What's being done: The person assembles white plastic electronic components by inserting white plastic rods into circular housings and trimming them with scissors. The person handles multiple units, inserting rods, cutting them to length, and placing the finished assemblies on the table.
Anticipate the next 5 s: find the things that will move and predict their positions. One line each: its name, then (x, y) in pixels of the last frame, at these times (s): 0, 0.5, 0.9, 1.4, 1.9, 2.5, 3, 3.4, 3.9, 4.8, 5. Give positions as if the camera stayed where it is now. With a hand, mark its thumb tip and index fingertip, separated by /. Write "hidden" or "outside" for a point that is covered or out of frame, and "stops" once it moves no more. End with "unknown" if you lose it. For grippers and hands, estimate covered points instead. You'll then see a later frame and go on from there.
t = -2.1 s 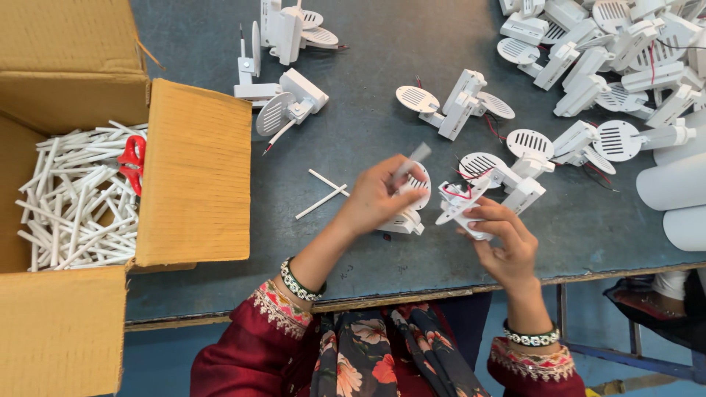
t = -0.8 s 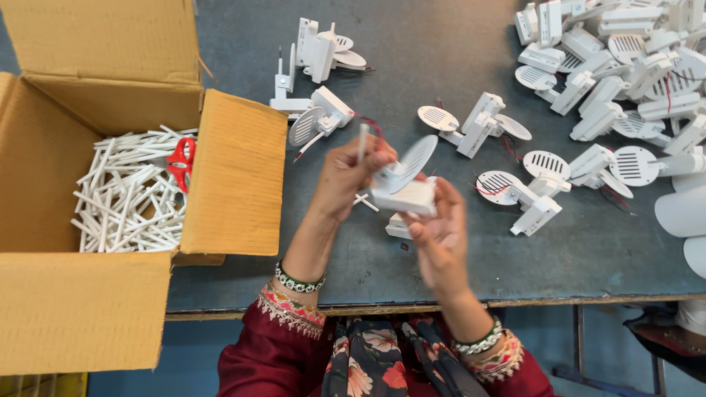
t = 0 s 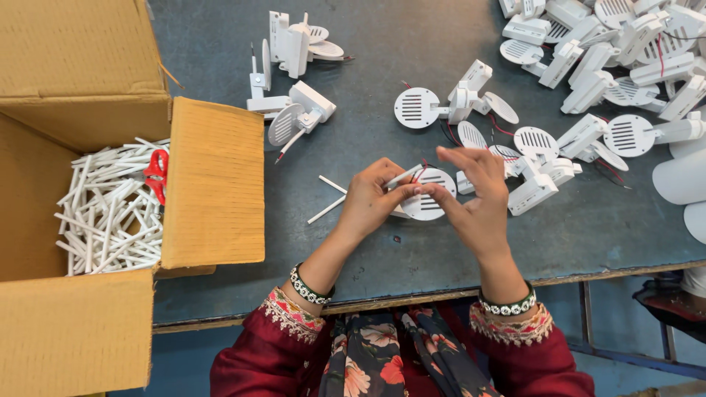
white light fixture with round slotted plate: (421, 195) (424, 196) (423, 198) (426, 192) (404, 160) (403, 171) (395, 177) (396, 177) (393, 178) stops
thin white plastic rod: (403, 176) (403, 173) (407, 177) (480, 272) (417, 237) (409, 238) (405, 246) (405, 247) (406, 251) (415, 253) (413, 256)
left hand: (420, 187)/(416, 182) (422, 187)/(417, 181) (421, 185)/(419, 176) (412, 174)/(410, 172) (410, 179)/(411, 174) (400, 185)/(400, 176) (389, 168)/(391, 167) (376, 151)/(379, 154) (386, 198)/(390, 181) (391, 194)/(382, 188) (394, 191)/(384, 188)
right hand: (428, 189)/(443, 153) (414, 177)/(418, 138) (415, 166)/(415, 146) (467, 214)/(461, 202) (409, 196)/(418, 174) (397, 192)/(400, 190) (389, 200)/(391, 194) (388, 200)/(391, 195) (388, 200)/(390, 191) (388, 202)/(390, 201) (388, 203)/(392, 197)

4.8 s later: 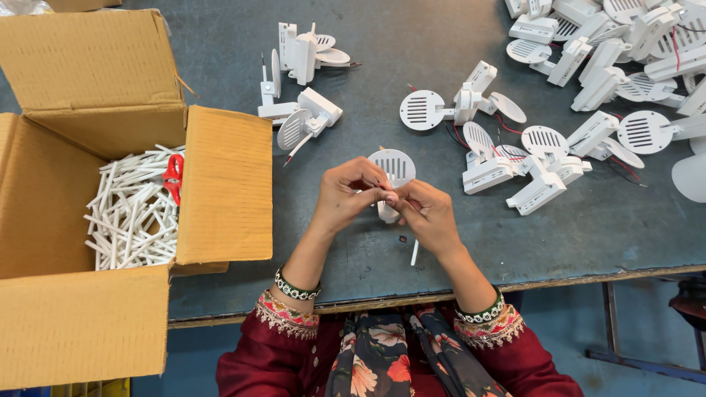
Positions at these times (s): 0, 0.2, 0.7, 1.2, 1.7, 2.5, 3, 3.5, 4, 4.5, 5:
white light fixture with round slotted plate: (389, 180) (391, 181) (394, 180) (392, 177) (394, 182) (388, 179) (376, 180) (372, 180) (376, 176) (392, 175) (404, 171)
thin white plastic rod: (416, 249) (414, 252) (419, 252) (420, 252) (452, 239) (508, 217) (452, 149) (435, 161) (436, 164) (454, 164) (442, 162)
left hand: (390, 191)/(382, 186) (393, 189)/(383, 185) (385, 190)/(387, 182) (383, 177)/(388, 172) (389, 176)/(394, 168) (407, 192)/(410, 190) (413, 199)/(414, 197) (412, 197)/(413, 197) (413, 194)/(412, 184) (399, 199)/(384, 157) (415, 205)/(412, 168)
right hand: (389, 199)/(391, 199) (389, 201)/(393, 195) (392, 203)/(393, 196) (400, 200)/(401, 190) (469, 219)/(485, 202) (501, 217)/(488, 211) (448, 159)/(444, 160) (432, 172)/(431, 170) (422, 176)/(425, 171) (435, 170)/(438, 165) (425, 182)/(431, 176)

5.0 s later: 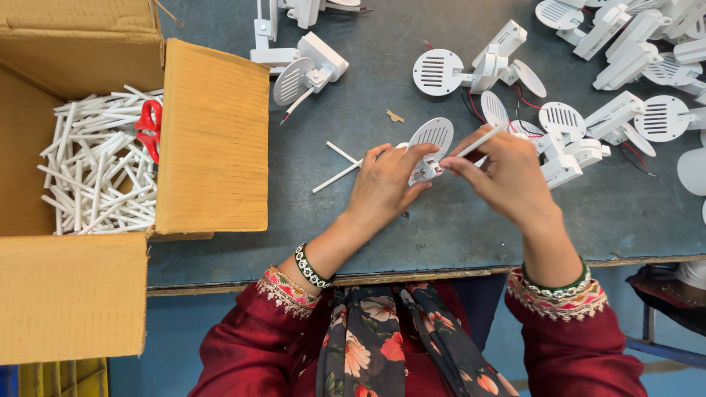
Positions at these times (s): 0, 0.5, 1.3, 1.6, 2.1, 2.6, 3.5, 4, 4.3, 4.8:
white light fixture with round slotted plate: (426, 150) (426, 150) (427, 151) (427, 150) (427, 147) (392, 132) (318, 51) stops
thin white plastic rod: (474, 144) (477, 159) (458, 155) (462, 157) (455, 156) (398, 155) outside stops
thin white plastic rod: (336, 176) (336, 176) (336, 176) (336, 176) (336, 176) (336, 176) (362, 172) (375, 170) (345, 181) (363, 226)
thin white plastic rod: (344, 153) (344, 153) (344, 153) (344, 153) (344, 153) (344, 153) (344, 153) (360, 167) (323, 179) (342, 229)
left hand: (428, 187)/(433, 147) (427, 186)/(431, 150) (429, 189)/(434, 153) (428, 188)/(432, 152) (430, 188)/(435, 151) (406, 172)/(392, 128) (367, 165)/(356, 133) (354, 170)/(352, 164) (320, 188)/(322, 178) (339, 236)/(337, 223)
right hand: (446, 164)/(453, 158) (440, 159)/(451, 161) (435, 167)/(448, 163) (444, 164)/(444, 161) (451, 181)/(461, 147) (432, 202)/(434, 191) (432, 207)/(432, 200) (389, 305)/(385, 303) (370, 265)/(369, 246) unknown

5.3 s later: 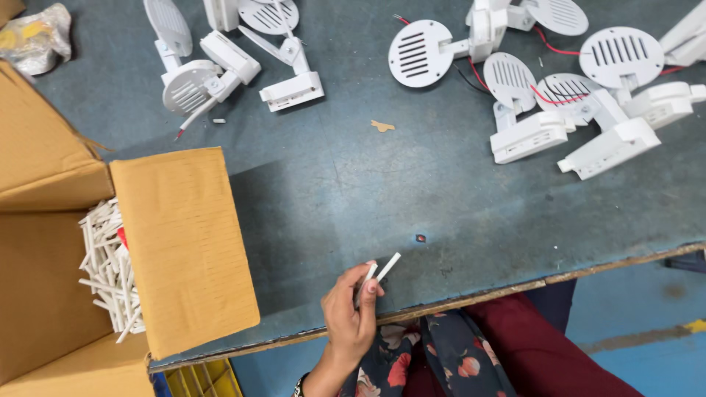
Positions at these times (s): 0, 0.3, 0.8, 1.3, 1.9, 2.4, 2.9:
thin white plastic rod: (384, 271) (385, 272) (388, 272) (387, 268) (386, 268) (393, 266) (366, 266)
thin white plastic rod: (366, 281) (366, 283) (368, 283) (367, 278) (367, 279) (375, 273) (355, 266)
left hand: (374, 280)/(371, 266) (374, 281)/(370, 267) (377, 280)/(373, 266) (375, 277)/(371, 263) (376, 278)/(372, 263) (379, 278)/(373, 256) (363, 268)/(355, 244)

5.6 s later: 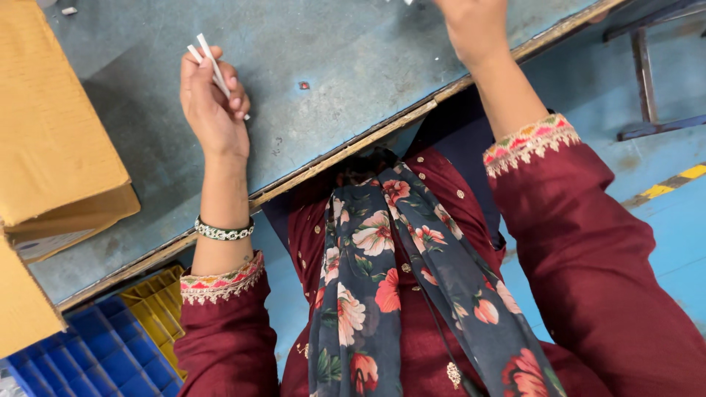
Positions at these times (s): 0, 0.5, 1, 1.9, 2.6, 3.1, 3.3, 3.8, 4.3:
white light fixture with round slotted plate: hidden (293, 46) (302, 49) (304, 50) (331, 61) (305, 69) (312, 75) (312, 78) (322, 72)
thin white plastic rod: (214, 66) (221, 78) (241, 90) (254, 87) (237, 68) (247, 68) (254, 69) (244, 67) (177, 35)
thin white plastic rod: (210, 73) (212, 86) (212, 83) (257, 89) (239, 73) (241, 68) (242, 70) (176, 60) (104, 49)
left hand: (201, 61)/(215, 54) (189, 66)/(226, 43) (268, 87)/(262, 73) (273, 79)/(265, 83) (266, 68)/(249, 68) (268, 68)/(261, 64) (270, 69)/(263, 67) (259, 65)/(267, 57) (159, 6)/outside

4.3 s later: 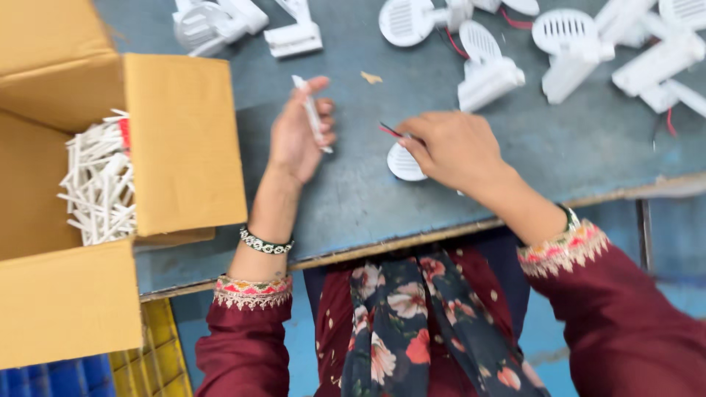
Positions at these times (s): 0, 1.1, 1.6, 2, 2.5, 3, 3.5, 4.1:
white light fixture with round slotted plate: (419, 162) (403, 152) (405, 155) (405, 154) (405, 155) (423, 152) (438, 154) (451, 161)
thin white plastic rod: (310, 108) (339, 109) (337, 111) (340, 112) (346, 113) (363, 127) (396, 158) (415, 165)
thin white plastic rod: (318, 130) (338, 144) stops
left hand: (307, 87)/(328, 84) (318, 100)/(329, 97) (319, 101)/(327, 96) (323, 101)/(332, 98) (330, 103)/(335, 104) (356, 120)/(353, 117) (389, 167)/(385, 156) (421, 163)/(419, 154)
right hand: (402, 142)/(403, 134) (390, 131)/(389, 126) (390, 136)/(390, 133) (389, 136)/(389, 132) (388, 139)/(390, 134) (430, 142)/(436, 110) (453, 167)/(468, 135) (459, 171)/(467, 138)

